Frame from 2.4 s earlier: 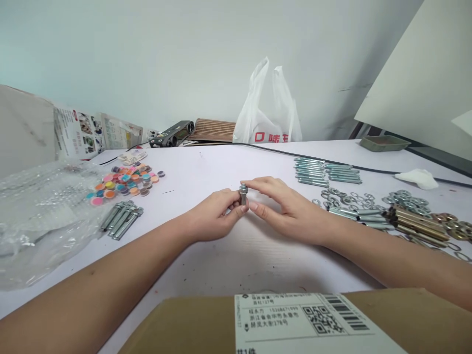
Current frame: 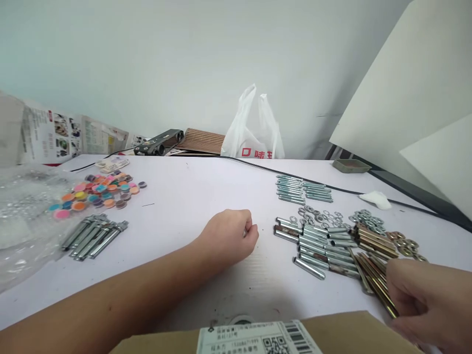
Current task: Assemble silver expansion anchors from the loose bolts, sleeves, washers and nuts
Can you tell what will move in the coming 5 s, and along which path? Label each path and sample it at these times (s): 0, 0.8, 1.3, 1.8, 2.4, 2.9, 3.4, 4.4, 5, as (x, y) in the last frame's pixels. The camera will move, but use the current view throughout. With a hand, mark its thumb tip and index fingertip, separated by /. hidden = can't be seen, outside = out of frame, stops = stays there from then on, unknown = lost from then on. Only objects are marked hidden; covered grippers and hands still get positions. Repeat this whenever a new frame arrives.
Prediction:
silver anchor bolt: hidden hidden hidden (289, 191) (238, 218) stops
silver flat washer: hidden hidden hidden hidden hidden (294, 210) (288, 206) (289, 203) (288, 201)
left hand: (253, 226)/(245, 234) (240, 234)/(228, 247) (235, 241)/(224, 254) (235, 242)/(225, 254) (242, 224)/(245, 226) (238, 224)/(238, 232) (238, 225)/(235, 235) stops

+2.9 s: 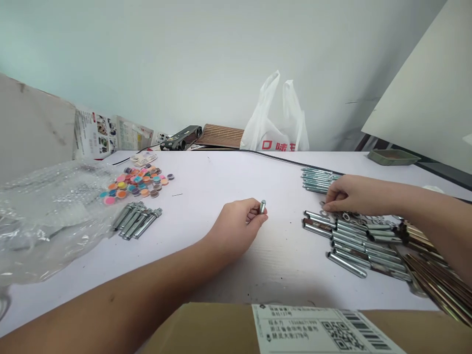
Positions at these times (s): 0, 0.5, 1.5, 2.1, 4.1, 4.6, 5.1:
silver anchor bolt: (262, 207) (263, 209) (263, 210) (262, 209) (261, 213) (253, 215) (258, 212)
silver flat washer: (323, 204) (315, 200) (317, 197) (315, 195) hidden hidden hidden
left hand: (266, 214)/(265, 222) (266, 216)/(262, 225) (265, 216)/(261, 225) (265, 216)/(262, 225) (269, 216)/(272, 210) (271, 215)/(272, 217) (269, 215)/(270, 217)
right hand: (323, 209)/(332, 210) (313, 203)/(331, 208) (320, 193)/(333, 198) (312, 196)/(326, 203) unknown

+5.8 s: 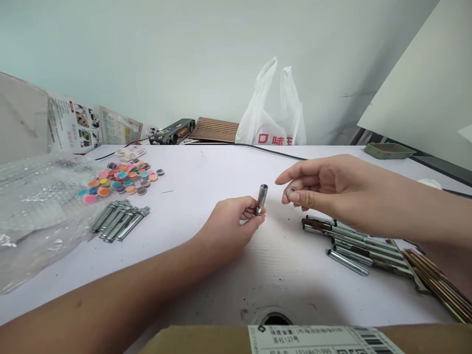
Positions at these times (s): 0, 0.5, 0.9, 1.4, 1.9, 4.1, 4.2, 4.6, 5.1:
silver anchor sleeve: (261, 199) (259, 211) (257, 209) stops
silver flat washer: (290, 193) (288, 194) (259, 201) (260, 209) (260, 206) (260, 208) stops
left hand: (264, 216)/(266, 217) (267, 219)/(264, 210) (264, 215)/(264, 219) (264, 216)/(264, 221) (264, 215)/(262, 221) (265, 214)/(262, 222) (265, 215)/(262, 222) (265, 216)/(262, 222) (263, 215)/(258, 224)
right hand: (287, 196)/(276, 181) (290, 198)/(286, 195) (263, 200)/(255, 204) (329, 191)/(343, 198) (341, 199)/(369, 196) unknown

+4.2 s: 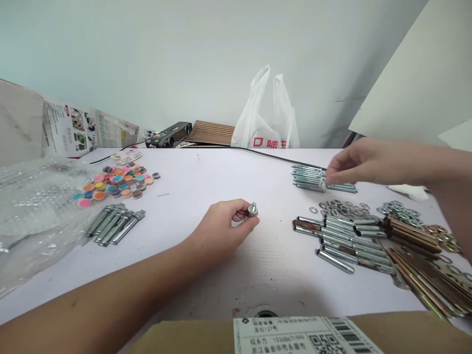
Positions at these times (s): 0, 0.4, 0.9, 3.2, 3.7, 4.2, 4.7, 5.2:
small silver spring washer: hidden (253, 199) (252, 207) (251, 209) (253, 209) (253, 209) hidden hidden
silver hex nut: hidden hidden hidden hidden hidden (294, 219) (253, 202) (251, 203)
left hand: (258, 218)/(255, 224) (257, 218)/(255, 224) (256, 217)/(251, 226) (257, 217)/(260, 216) (256, 218)/(254, 224) (255, 217)/(252, 225) (256, 217)/(245, 227) (254, 215)/(249, 226)

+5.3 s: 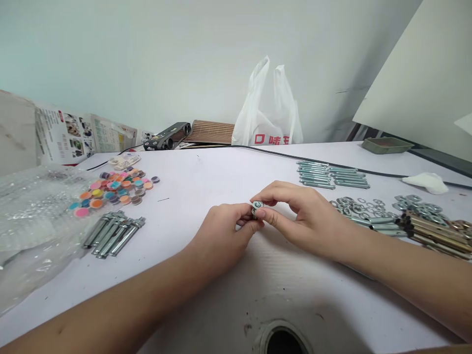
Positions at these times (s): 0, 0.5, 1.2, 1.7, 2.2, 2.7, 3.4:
silver hex nut: (257, 206) (255, 202) (254, 200) (253, 198) (255, 196) (256, 196) (254, 201)
left hand: (262, 220)/(258, 232) (260, 216)/(257, 229) (260, 216)/(256, 227) (259, 215)/(258, 221) (263, 215)/(256, 224) (264, 216)/(258, 222) (264, 217)/(255, 226)
right hand: (262, 215)/(253, 210) (258, 213)/(249, 195) (263, 208)/(248, 202) (260, 205)/(251, 198) (257, 209)/(257, 189) (261, 205)/(253, 193) (266, 205)/(257, 186)

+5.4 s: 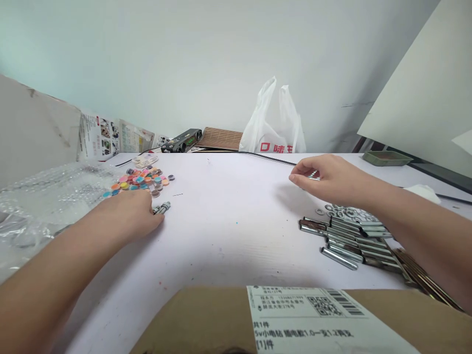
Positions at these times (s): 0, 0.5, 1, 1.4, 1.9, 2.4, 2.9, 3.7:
silver anchor bolt: (159, 209) (162, 215) (165, 221) stops
silver anchor sleeve: (157, 210) (160, 216) (163, 223) stops
silver flat washer: (163, 208) (168, 211) (174, 213) stops
silver hex nut: (166, 206) (171, 209) (176, 212) stops
silver anchor bolt: hidden hidden hidden (343, 186) (338, 185) (321, 165) (271, 186) (270, 196)
left hand: (158, 217)/(139, 220) (188, 206)/(171, 218) (270, 192)/(260, 198) (270, 199)/(260, 205) (271, 199)/(261, 205) (282, 195)/(274, 194) (280, 195)/(278, 195) (279, 208)/(273, 209)
right hand: (292, 181)/(293, 182) (356, 197)/(372, 191) (367, 186)/(366, 180) (345, 191)/(344, 190) (351, 192)/(358, 190) (327, 172)/(321, 167) (302, 192)/(308, 194) (277, 188)/(280, 189)

